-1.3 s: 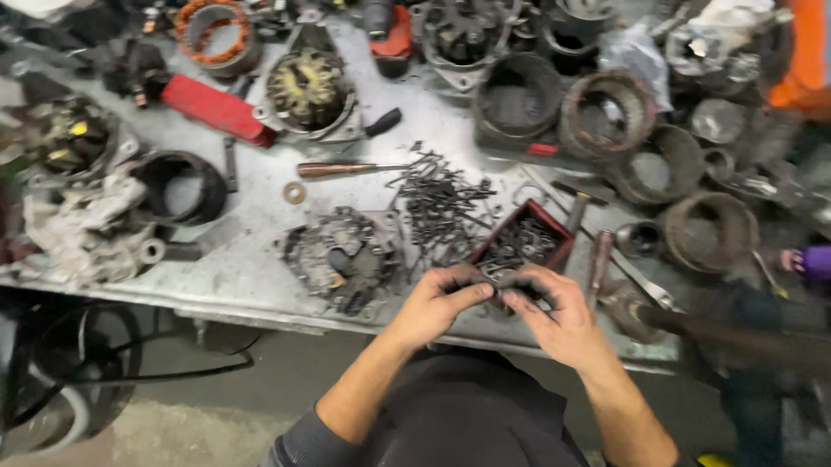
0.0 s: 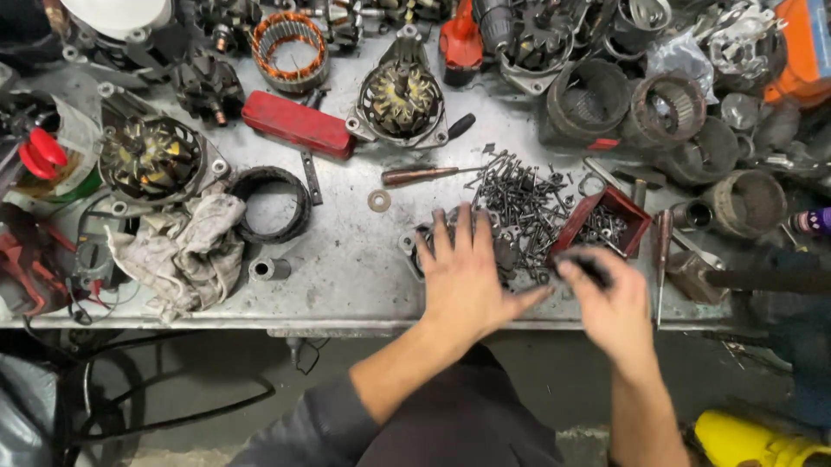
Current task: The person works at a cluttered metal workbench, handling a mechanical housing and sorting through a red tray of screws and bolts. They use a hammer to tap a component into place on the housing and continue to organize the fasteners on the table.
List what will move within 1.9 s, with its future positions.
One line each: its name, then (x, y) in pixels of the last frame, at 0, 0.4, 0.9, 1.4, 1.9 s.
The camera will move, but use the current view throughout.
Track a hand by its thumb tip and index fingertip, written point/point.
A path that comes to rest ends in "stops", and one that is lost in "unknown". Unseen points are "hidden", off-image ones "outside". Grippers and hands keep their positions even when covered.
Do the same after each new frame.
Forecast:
small black component: (584, 267) (543, 223) (534, 239) (525, 244) hidden
left hand: (548, 290)/(477, 211) (524, 272)/(496, 213) (515, 283)/(504, 220) stops
right hand: (562, 271)/(565, 257) (531, 232)/(530, 223) (526, 243)/(530, 240) (530, 248)/(531, 241) (535, 252)/(536, 239)

